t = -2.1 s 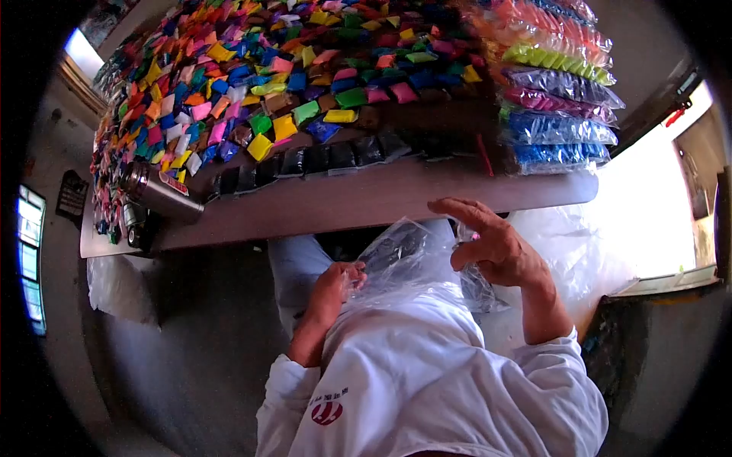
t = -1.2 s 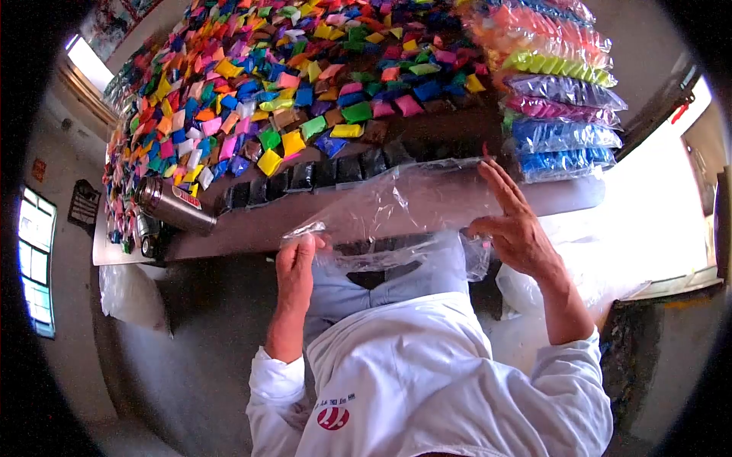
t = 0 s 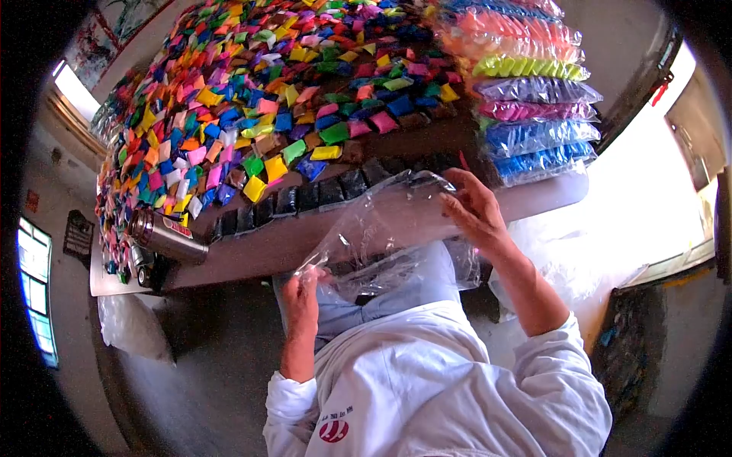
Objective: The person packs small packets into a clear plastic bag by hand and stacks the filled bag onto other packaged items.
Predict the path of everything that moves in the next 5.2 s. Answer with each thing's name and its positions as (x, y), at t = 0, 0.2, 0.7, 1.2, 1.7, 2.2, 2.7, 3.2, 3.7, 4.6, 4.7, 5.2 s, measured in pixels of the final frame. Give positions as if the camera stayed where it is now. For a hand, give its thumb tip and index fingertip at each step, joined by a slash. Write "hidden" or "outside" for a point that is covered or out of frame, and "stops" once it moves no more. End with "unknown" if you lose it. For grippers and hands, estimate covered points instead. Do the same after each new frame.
clear plastic bag: (383, 234) (386, 235) (386, 245) (389, 258) (379, 242) (386, 219) (383, 207) (385, 206) (390, 226) (383, 211) (377, 219) (375, 217)
left hand: (309, 267)/(322, 274) (316, 267)/(329, 277) (316, 269)/(330, 282) (330, 266)/(342, 276) (315, 260)/(329, 265) (304, 235)/(317, 242) (293, 237)/(309, 244) (299, 232)/(317, 242) (315, 228)/(330, 234) (303, 229)/(313, 233) (296, 228)/(308, 236) (294, 230)/(309, 239)
right hand: (448, 193)/(447, 182) (445, 183)/(447, 172) (462, 173)/(458, 159) (374, 240)/(359, 209) (356, 229)/(356, 214) (378, 284)/(368, 257) (401, 243)/(416, 236) (405, 233)/(405, 231) (355, 263)/(328, 238) (346, 257)/(327, 241) (351, 261)/(341, 249) (421, 230)/(428, 218)

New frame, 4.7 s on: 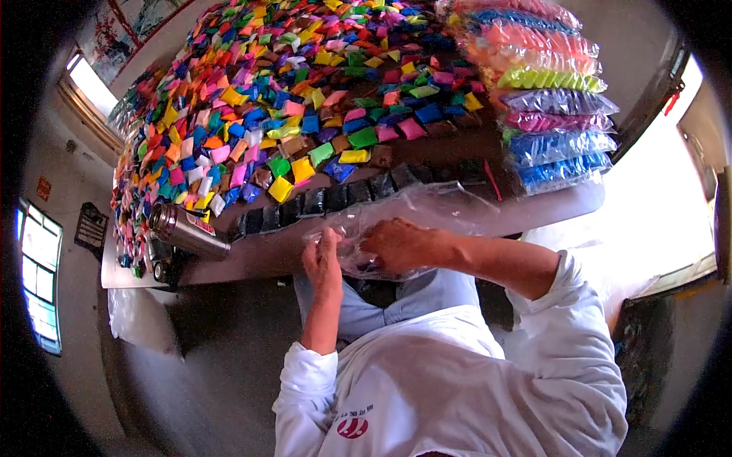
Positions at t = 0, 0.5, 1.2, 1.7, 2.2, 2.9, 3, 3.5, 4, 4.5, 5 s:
clear plastic bag: (406, 223) (406, 220) (403, 207) (397, 212) (394, 217) (380, 218) (379, 219) (381, 227) (379, 228) (374, 226) (397, 222)
left hand: (327, 229)/(337, 237) (327, 230)/(340, 240) (321, 228)/(335, 237) (320, 228)/(336, 239) (330, 227)/(338, 228) (313, 231)/(322, 229) (313, 230)/(322, 228) (310, 232)/(318, 235) (304, 234)/(315, 239) (299, 238)/(310, 239) (325, 230)/(338, 242)
right hand: (379, 262)/(369, 251) (449, 234)/(456, 222) (389, 249)/(381, 240) (362, 273)/(359, 270) (352, 260)/(348, 246) (346, 260)/(342, 245) (347, 253)/(347, 242) (339, 255)/(341, 243) (341, 249)/(348, 242) (335, 266)/(326, 248) (410, 246)/(404, 222)

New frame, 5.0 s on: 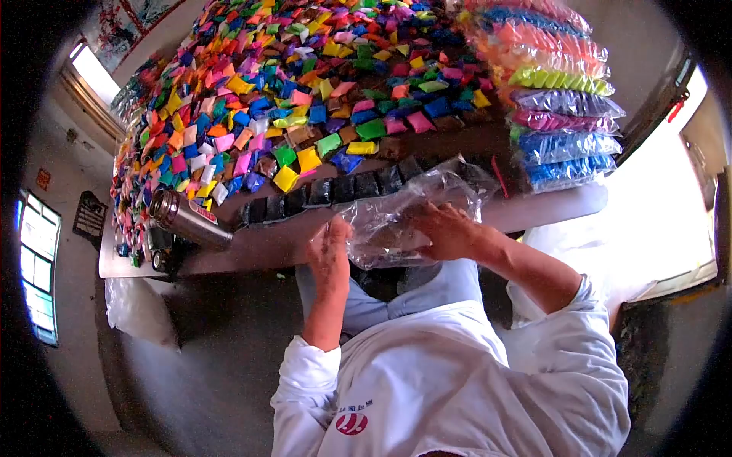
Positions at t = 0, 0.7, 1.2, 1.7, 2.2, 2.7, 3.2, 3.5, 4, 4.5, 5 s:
clear plastic bag: (406, 215) (411, 219) (409, 227) (389, 234) (391, 240) (397, 237) (394, 231) (407, 223) (413, 209) stops
bunch of black packets: (466, 169) (466, 169) (466, 169) (466, 169) (466, 169) (463, 171) (488, 147) (476, 279) (377, 227) (368, 238) (368, 239)
left hand: (334, 220)/(345, 233) (337, 219)/(342, 217) (336, 219)/(346, 233) (310, 232)/(322, 241) (309, 234)/(320, 242) (320, 230)/(327, 232) (318, 229)/(327, 235) (333, 225)/(343, 236) (333, 222)/(343, 225) (336, 220)/(343, 219) (353, 224)/(348, 217)
right hand: (418, 240)/(412, 215) (406, 243)/(410, 237) (435, 241)/(435, 235) (519, 192)/(510, 207) (481, 171)/(475, 146) (460, 188)/(450, 159) (497, 147)/(493, 142) (499, 285)/(479, 247) (379, 236)/(391, 225) (372, 258)/(371, 234) (375, 256)/(379, 239)

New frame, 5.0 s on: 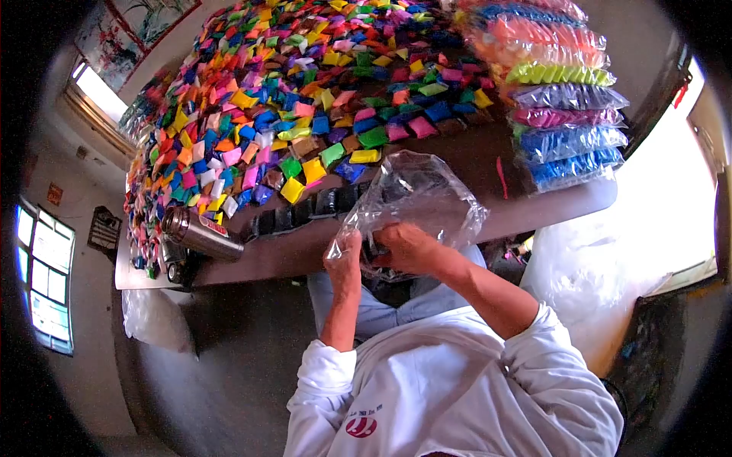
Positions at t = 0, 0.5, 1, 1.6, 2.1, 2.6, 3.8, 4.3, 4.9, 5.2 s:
clear plastic bag: (412, 211) (414, 214) (409, 220) (409, 219) (412, 219) (409, 212) (415, 218) (415, 222) (414, 229) (417, 229)
bunch of black packets: (373, 247) (373, 257) (381, 267) (379, 264) (380, 266) (378, 260) (379, 264) (382, 264) hidden hidden
bunch of black packets: (424, 176) (424, 176) (424, 176) (424, 176) (416, 182) (472, 124) (397, 239) (403, 243) stops
left hand: (357, 233)/(352, 227) (367, 243)/(357, 242) (365, 243)/(358, 244) (366, 243)/(362, 242) (368, 243)/(361, 244) (367, 242)/(363, 242) (369, 247)/(360, 248) stops
right hand: (379, 264)/(383, 247) (378, 266)/(380, 248) (464, 132)/(461, 123) (444, 179)/(442, 160) (429, 187)/(413, 165) (467, 140)/(468, 136) (401, 249)/(403, 228) (416, 249)/(403, 228) (405, 256)/(400, 230) (402, 258)/(402, 231)

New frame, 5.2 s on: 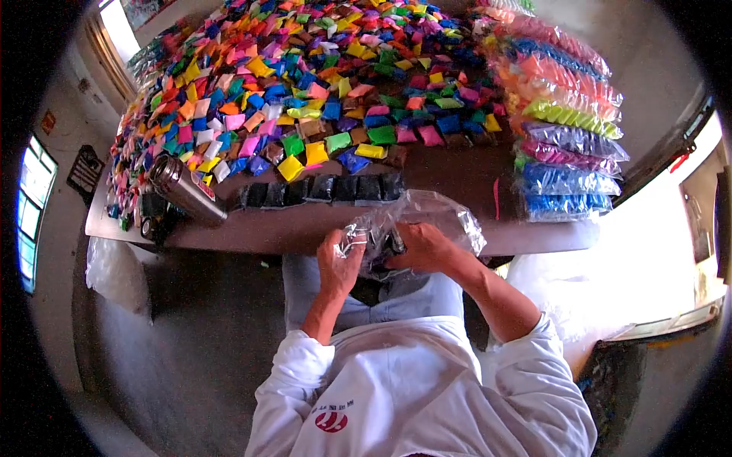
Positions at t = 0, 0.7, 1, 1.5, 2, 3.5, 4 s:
clear plastic bag: (412, 232) (411, 221) (411, 227) (399, 239) (387, 234) (394, 225) (396, 228)
bunch of black packets: hidden (375, 252) (378, 250) (369, 247) (360, 239) (360, 229) (361, 231)
bunch of black packets: (395, 242) (392, 242) (394, 240) (386, 243) (378, 235) (379, 225) (380, 229)
bunch of black packets: (380, 187) (380, 187) (380, 187) (380, 187) (365, 182) (399, 215) (401, 227)
left hand: (361, 237)/(351, 240) (362, 240)/(352, 242) (360, 242)/(351, 241) (351, 232)/(345, 231) (343, 223)/(338, 226) stops
right hand: (391, 257)/(396, 231) (422, 262)/(422, 246) (458, 123)/(454, 116) (393, 196)/(383, 171) (378, 192)/(367, 165) (387, 214)/(405, 206) (389, 238)/(400, 203)

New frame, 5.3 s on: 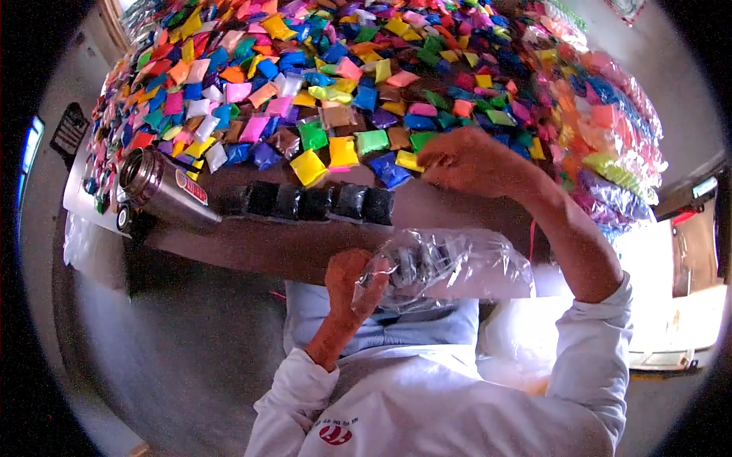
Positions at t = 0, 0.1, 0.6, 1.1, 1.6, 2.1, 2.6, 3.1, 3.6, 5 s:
clear plastic bag: (444, 266) (444, 268) (432, 270) (431, 266) (431, 264) (440, 267) (440, 265) (444, 261) (444, 265) (464, 253)
bunch of black packets: (364, 203) (364, 203) (360, 202) (348, 198) (363, 180) (462, 363) (473, 260) (466, 249) (464, 246) hidden
right hand: (428, 171)/(424, 161) (408, 188)/(405, 175) (380, 228)/(371, 195) (360, 211)/(347, 180) (372, 196)/(358, 161) (475, 386)/(450, 353) (463, 268)/(477, 245) (463, 260)/(477, 229) (466, 261)/(475, 234) (306, 210)/(293, 185)

